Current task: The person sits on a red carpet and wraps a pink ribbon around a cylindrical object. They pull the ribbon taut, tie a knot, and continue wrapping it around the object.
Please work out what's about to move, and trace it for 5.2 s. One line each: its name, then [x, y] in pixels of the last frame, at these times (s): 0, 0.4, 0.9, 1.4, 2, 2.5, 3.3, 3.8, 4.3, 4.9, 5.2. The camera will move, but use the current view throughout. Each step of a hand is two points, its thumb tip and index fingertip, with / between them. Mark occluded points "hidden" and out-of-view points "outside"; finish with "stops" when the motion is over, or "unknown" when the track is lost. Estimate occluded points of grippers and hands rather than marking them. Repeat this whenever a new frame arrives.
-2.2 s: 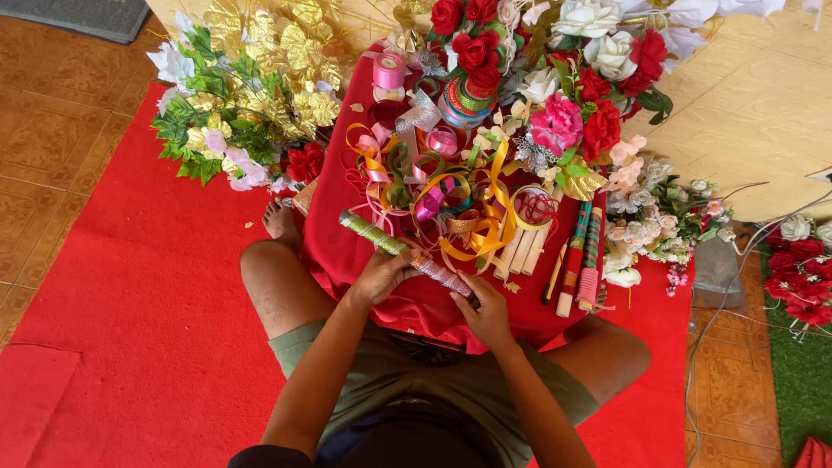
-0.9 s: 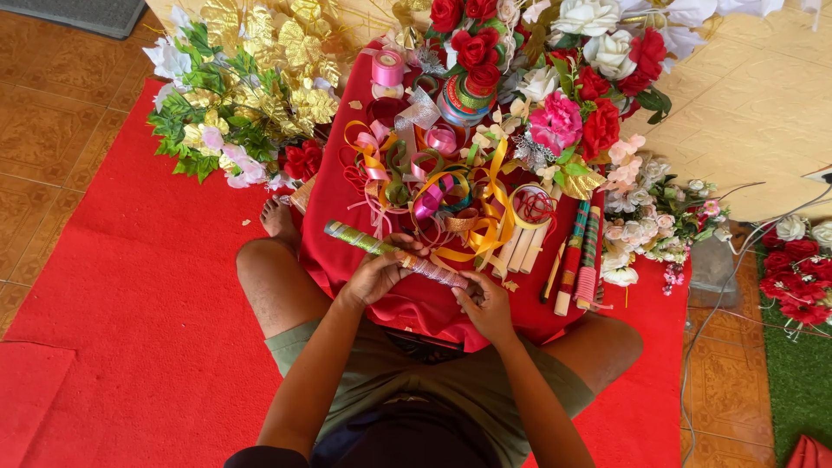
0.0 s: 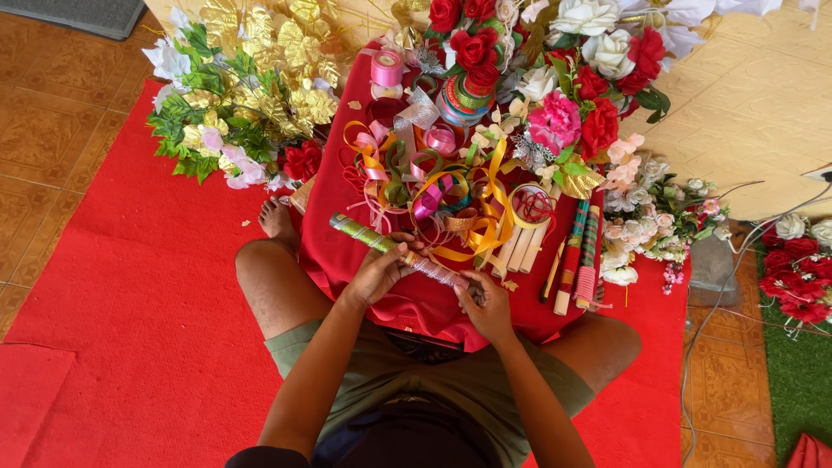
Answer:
wide copper ribbon piece: [460, 224] [460, 224] [460, 224] [460, 224] [460, 224] [460, 224] [476, 223] [484, 249] [460, 268] [463, 260] [463, 258]
right hand: [458, 290]/[462, 274] [469, 281]/[466, 269] [462, 284]/[467, 263] [458, 292]/[465, 269] [462, 289]/[464, 270] [488, 266]/[474, 260] [487, 231]/[484, 211] [501, 246]/[497, 234] [465, 278]/[467, 246] stops

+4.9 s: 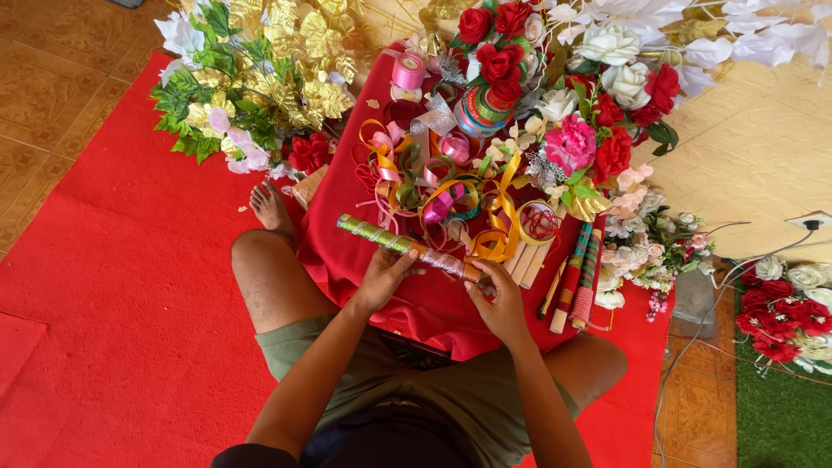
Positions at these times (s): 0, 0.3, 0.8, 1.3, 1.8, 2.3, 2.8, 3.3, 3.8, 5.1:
ribbon-wrapped stick: [410, 247] [410, 248] [408, 247] [410, 247] [410, 249] [412, 251] [414, 263] stops
wide copper ribbon piece: [472, 270] [472, 268] [473, 263] [513, 257] stops
left hand: [415, 251]/[419, 238] [415, 253]/[419, 239] [415, 252]/[418, 239] [415, 251]/[419, 239] [413, 254]/[420, 243] [419, 259]/[423, 241] [425, 273]/[429, 240] [430, 275]/[430, 247] [433, 276]/[430, 248] [426, 271]/[430, 254]
right hand: [468, 283]/[475, 260] [469, 285]/[476, 260] [471, 284]/[477, 259] [520, 268]/[531, 243] [496, 269]/[491, 257] [483, 273]/[466, 267] [463, 292]/[468, 273] stops

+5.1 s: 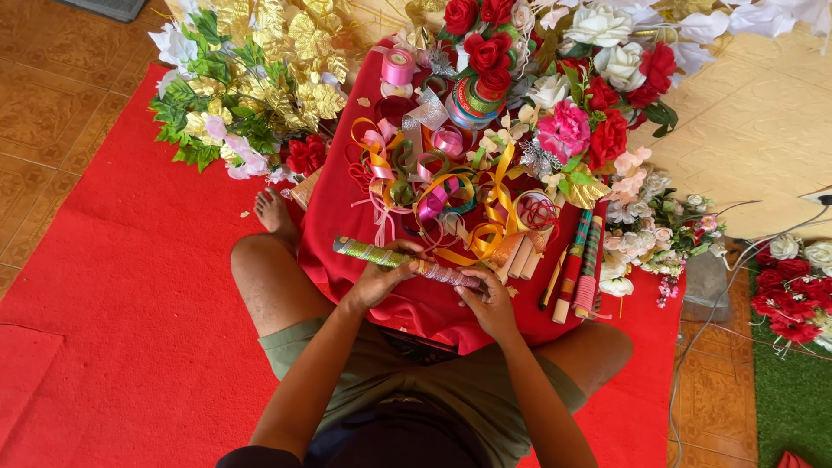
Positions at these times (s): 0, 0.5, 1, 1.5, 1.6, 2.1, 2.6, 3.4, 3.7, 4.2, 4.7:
ribbon-wrapped stick: [408, 263] [408, 261] [409, 261] [412, 256] [418, 249] [427, 259] [432, 267] [423, 276] [424, 272] stops
pink cord: [380, 212] [380, 212] [380, 212] [380, 212] [380, 212] [380, 212] [380, 212] [380, 212] [399, 207] [415, 203] [475, 206]
left hand: [420, 267]/[424, 250] [410, 259]/[420, 252] [402, 241]/[421, 243] [404, 244]/[423, 242] [417, 241]/[435, 238] [433, 313]/[416, 300] [332, 193]/[334, 188] [365, 203]/[372, 197] [393, 179]/[391, 174] [473, 245]/[486, 237] [439, 222]/[439, 211]
right hand: [459, 289]/[464, 274] [460, 289]/[463, 273] [458, 289]/[463, 276] [466, 289]/[469, 271] [479, 282]/[481, 264] [496, 267]/[490, 259] [494, 277]/[491, 270] [477, 296]/[474, 280] [477, 290]/[474, 271] [478, 243]/[473, 217] [517, 210]/[500, 190]

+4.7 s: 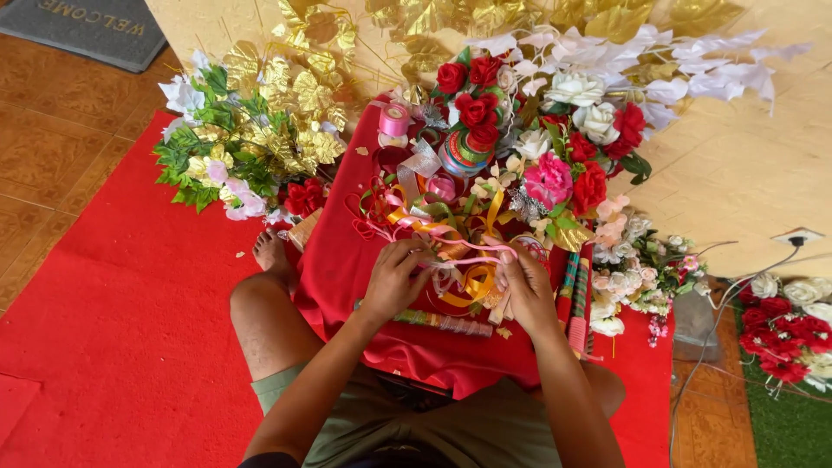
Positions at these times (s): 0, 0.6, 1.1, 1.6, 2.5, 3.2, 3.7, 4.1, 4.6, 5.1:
pink cord: [468, 254] [489, 173] [523, 187] [563, 211] [639, 200] [684, 196] [696, 213] [700, 245] [659, 264] [634, 272]
left hand: [434, 268]/[434, 258] [435, 288]/[432, 260] [437, 269]/[437, 254] [451, 250]/[457, 239] [452, 247]/[449, 237] [449, 260]/[446, 256] [452, 258]/[457, 241] [455, 256]/[461, 241] [447, 255]/[453, 246] [440, 249]/[448, 242]
right hand: [509, 257]/[492, 239] [535, 175]/[521, 139] [582, 202]/[556, 145] [632, 238]/[593, 193] [717, 235]/[697, 190] [773, 233]/[758, 176] [803, 269]/[779, 186] [825, 322]/[800, 247] outside/[818, 325] unknown

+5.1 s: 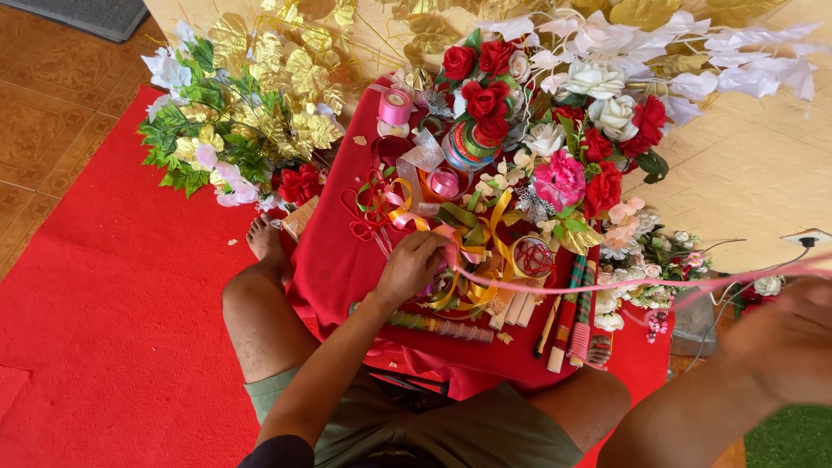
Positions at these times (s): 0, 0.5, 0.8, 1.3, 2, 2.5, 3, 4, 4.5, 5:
pink cord: [650, 283] [499, 257] [498, 256] [480, 255] [478, 255] stops
left hand: [442, 249]/[451, 243] [434, 248]/[441, 240] [431, 246]/[439, 239] [446, 258]/[465, 241] [446, 261]/[445, 254] stops

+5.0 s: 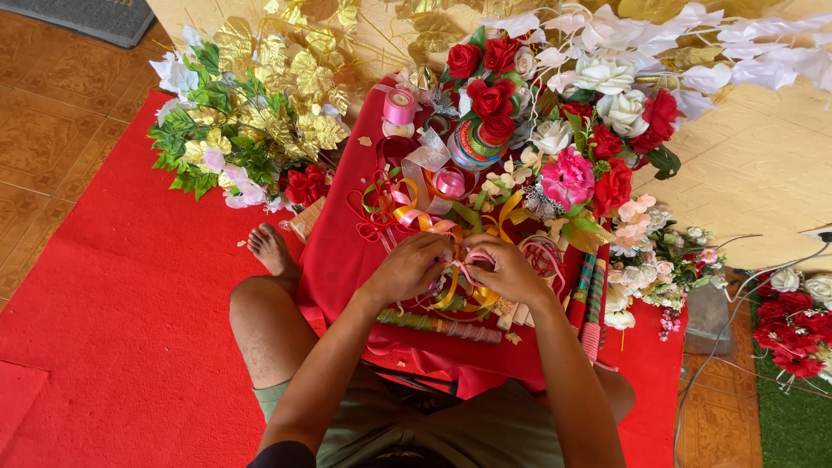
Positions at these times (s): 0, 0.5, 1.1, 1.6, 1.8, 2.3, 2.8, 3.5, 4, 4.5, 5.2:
pink cord: [480, 260] [497, 258] [484, 257] [482, 259] [482, 260] [483, 260] [483, 258] [482, 259] [482, 269] [512, 229] [556, 254]
short orange ribbon strip: hidden [455, 253] [452, 260] [453, 263] [455, 264] hidden hidden hidden [394, 222] [394, 232] [390, 225]
left hand: [451, 266]/[451, 261] [430, 257]/[430, 252] [448, 263]/[455, 254] [456, 259]/[457, 258] [457, 260]/[457, 256] [462, 267]/[462, 258] [458, 271]/[458, 264] [456, 268]/[458, 261] [402, 226]/[399, 224] [369, 239]/[354, 222] [370, 216]/[372, 213]
right hand: [469, 271]/[466, 266] [481, 264]/[484, 257] [466, 264]/[467, 257] [463, 265]/[464, 259] [464, 267]/[464, 261] [465, 266]/[466, 261] [467, 265]/[467, 260] [466, 265]/[465, 257] [460, 290]/[462, 275] [528, 234]/[528, 225] [558, 231]/[572, 213]

